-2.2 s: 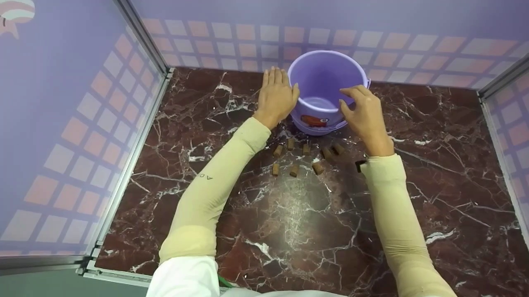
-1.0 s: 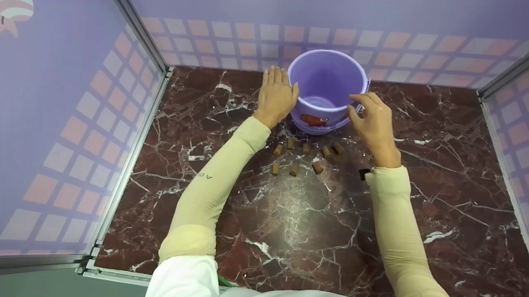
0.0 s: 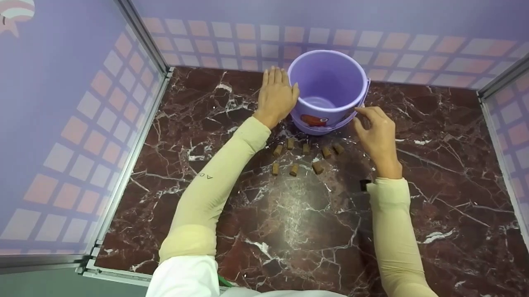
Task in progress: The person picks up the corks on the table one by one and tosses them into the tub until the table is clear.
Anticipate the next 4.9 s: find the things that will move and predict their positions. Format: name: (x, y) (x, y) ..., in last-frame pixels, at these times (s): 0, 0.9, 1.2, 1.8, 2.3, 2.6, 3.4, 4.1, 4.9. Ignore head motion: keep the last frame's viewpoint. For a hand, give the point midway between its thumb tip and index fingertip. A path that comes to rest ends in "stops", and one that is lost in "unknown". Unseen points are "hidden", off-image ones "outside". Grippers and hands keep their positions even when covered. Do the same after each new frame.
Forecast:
right hand: (353, 111) (350, 123) (348, 126) (344, 132) (341, 136) (339, 138) (335, 142) stops

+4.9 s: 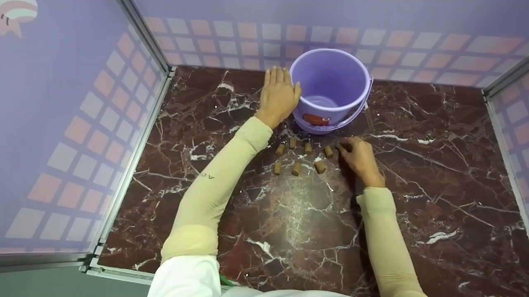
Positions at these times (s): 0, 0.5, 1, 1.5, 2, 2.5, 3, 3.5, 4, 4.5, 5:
small brown cork: (340, 146) (339, 146) (339, 146) (343, 142) (347, 135) (350, 129) (353, 124) (352, 117) (350, 115) stops
right hand: (335, 142) (336, 143) (337, 142) (342, 138) (347, 131) (349, 125) (352, 120) (352, 115) (349, 112) stops

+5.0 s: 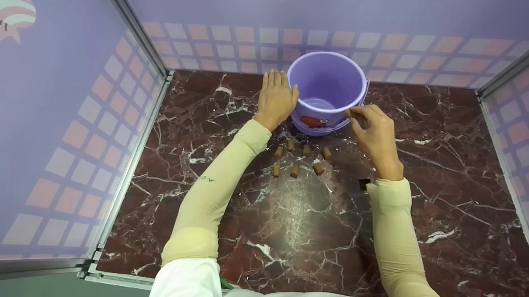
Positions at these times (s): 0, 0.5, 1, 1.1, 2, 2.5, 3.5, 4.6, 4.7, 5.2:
small brown cork: (348, 113) (347, 106) (345, 101) (345, 100) (339, 96) (338, 95) hidden hidden hidden hidden
right hand: (349, 111) (349, 104) (346, 98) (345, 98) (339, 94) (336, 93) (335, 94) (340, 104) (340, 105) (344, 111)

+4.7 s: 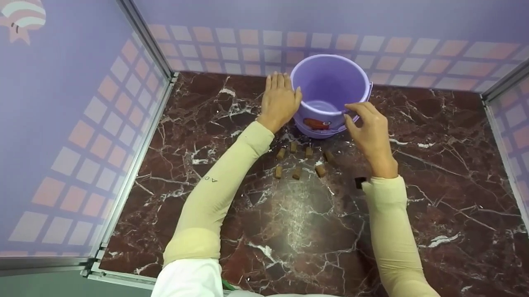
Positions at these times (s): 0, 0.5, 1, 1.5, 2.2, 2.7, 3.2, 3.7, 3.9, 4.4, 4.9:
right hand: (343, 108) (347, 114) (346, 119) (343, 125) (338, 133) (336, 137) (334, 142) (333, 145) (333, 145) (328, 148) (325, 149)

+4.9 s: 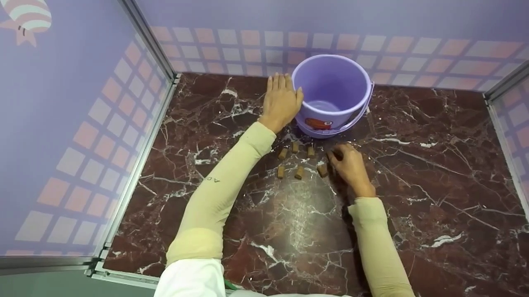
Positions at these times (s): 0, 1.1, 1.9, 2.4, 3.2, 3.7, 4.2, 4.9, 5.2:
small brown cork: (330, 154) (327, 154) (328, 154) (329, 152) (333, 145) (335, 142) (337, 137) (340, 129) (343, 124)
right hand: (327, 149) (324, 151) (325, 150) (328, 148) (332, 143) (335, 139) (338, 134) (340, 127) (344, 121)

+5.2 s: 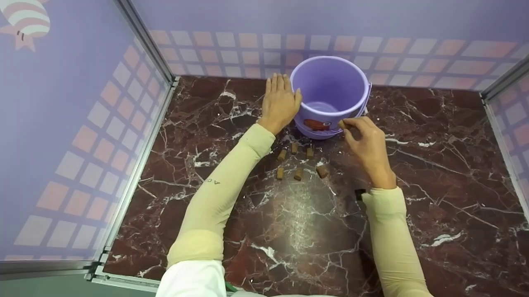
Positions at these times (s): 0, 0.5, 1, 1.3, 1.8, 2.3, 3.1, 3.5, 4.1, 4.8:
small brown cork: (341, 125) (343, 120) (346, 113) (346, 109) (345, 105) (345, 102) (342, 100) (334, 103) (321, 107) hidden
right hand: (342, 122) (343, 117) (347, 111) (346, 105) (344, 103) (344, 99) (342, 97) (343, 98) (342, 100) (339, 106)

